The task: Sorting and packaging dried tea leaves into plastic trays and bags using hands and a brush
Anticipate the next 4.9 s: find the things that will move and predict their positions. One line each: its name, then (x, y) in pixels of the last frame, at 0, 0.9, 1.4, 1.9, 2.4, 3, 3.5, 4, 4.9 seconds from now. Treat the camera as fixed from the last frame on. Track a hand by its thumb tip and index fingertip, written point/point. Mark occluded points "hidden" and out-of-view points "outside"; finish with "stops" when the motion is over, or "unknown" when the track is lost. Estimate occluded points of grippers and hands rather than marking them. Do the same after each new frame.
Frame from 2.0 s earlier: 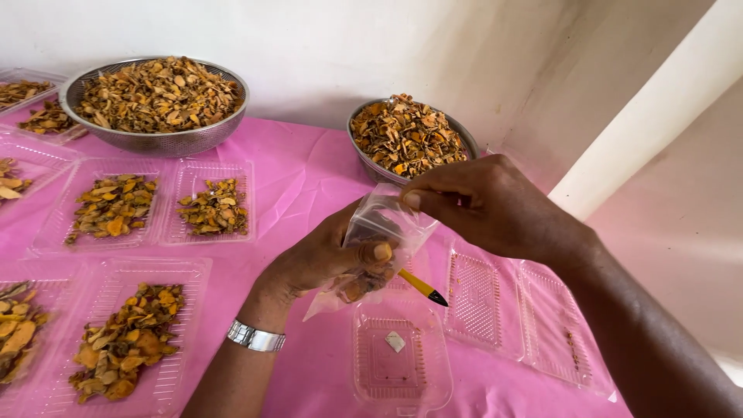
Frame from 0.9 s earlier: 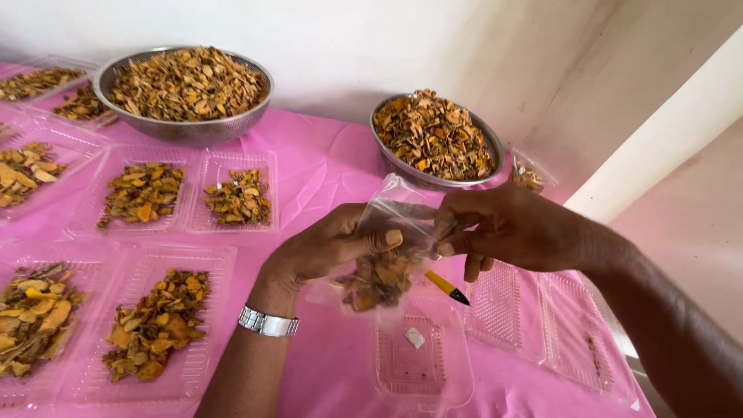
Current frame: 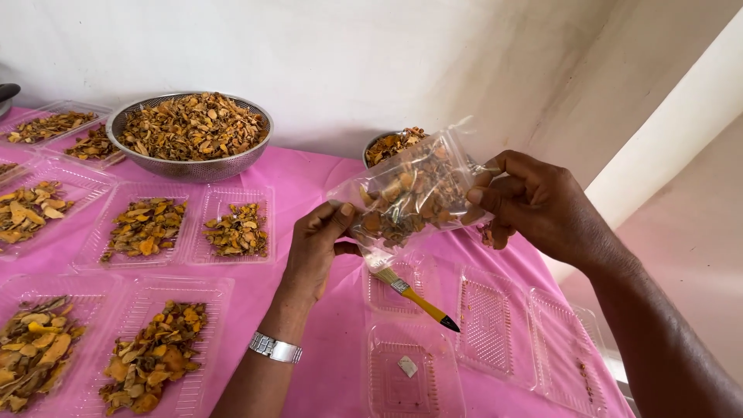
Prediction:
clear zip bag of dried pieces: (412, 192) (387, 230) (377, 221) (380, 253) (385, 269) (394, 275) (483, 182) (440, 192) (428, 186)
left hand: (350, 204)/(359, 214) (399, 256)/(402, 233) (400, 235)/(392, 227) (395, 233)/(395, 222) (380, 220)/(382, 227) (374, 219)/(367, 214) (388, 237)/(393, 230) (382, 227)/(377, 228) (337, 196)/(360, 208)
right hand: (477, 202)/(476, 190) (423, 215)/(431, 167) (397, 256)/(406, 244) (399, 249)/(405, 229) (395, 230)/(411, 230) (424, 231)/(422, 222) (544, 168)/(550, 177) (503, 192)/(508, 204) (495, 206)/(499, 213)

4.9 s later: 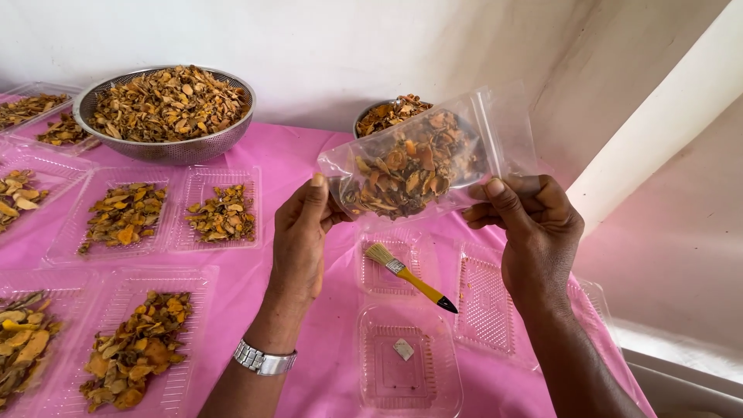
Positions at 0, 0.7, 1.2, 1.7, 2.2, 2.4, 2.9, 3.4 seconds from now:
clear zip bag of dried pieces: (420, 160) (416, 170) (498, 179) (503, 198) stops
left hand: (319, 176)/(346, 187) (336, 188)/(336, 208) (357, 209)/(372, 209) (351, 210)/(367, 202) (353, 209)/(370, 204) (353, 209)/(371, 204) (357, 212)/(372, 206) (353, 211)/(365, 206)
right hand: (494, 180)/(500, 188) (489, 182)/(489, 190) (571, 178)/(565, 174) (551, 191)/(544, 193) (538, 182)/(533, 184) (542, 180)/(537, 183) (539, 192)/(548, 170) (586, 234)/(603, 213)

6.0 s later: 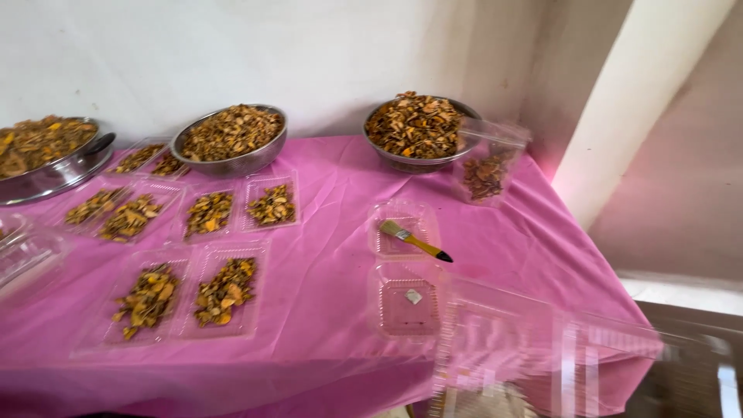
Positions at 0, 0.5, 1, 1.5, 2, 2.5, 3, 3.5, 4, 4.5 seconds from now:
large empty clear clamshell tray: hidden hidden (72, 408) (76, 393) (93, 339) (96, 319) (104, 314) stops
small clear clamshell tray with label: (407, 262) (407, 262) (407, 262) (407, 262) (407, 262) (407, 262) (419, 255) (432, 260) (490, 268) (504, 261)
clear clamshell tray of dried pieces: (187, 295) (187, 295) (187, 295) (245, 288) (285, 293) (291, 295) (296, 293) (296, 293) (363, 290) (373, 291)
right hand: (662, 382)/(646, 368) (368, 392)/(364, 355) (254, 337)/(264, 310) (301, 339)/(315, 335) (332, 364)/(349, 354) (348, 363)/(359, 349) (414, 359)/(419, 322) (451, 354)/(448, 332) (516, 371)/(514, 345) (544, 383)/(538, 327)

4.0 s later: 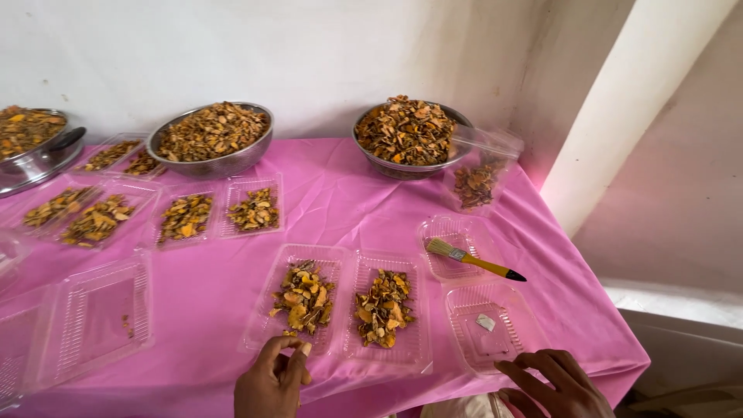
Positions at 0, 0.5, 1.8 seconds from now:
yellow-handled brush: (474, 260) (474, 260) (496, 236)
small clear clamshell tray with label: (475, 282) (489, 275) (489, 275)
clear clamshell tray of dried pieces: (344, 305) (355, 305) (336, 323)
left hand: (307, 352)/(305, 345) (318, 360)/(313, 348) (329, 379)/(314, 375)
right hand: (500, 391)/(499, 364) (528, 403)/(523, 345) (527, 250)/(533, 251)

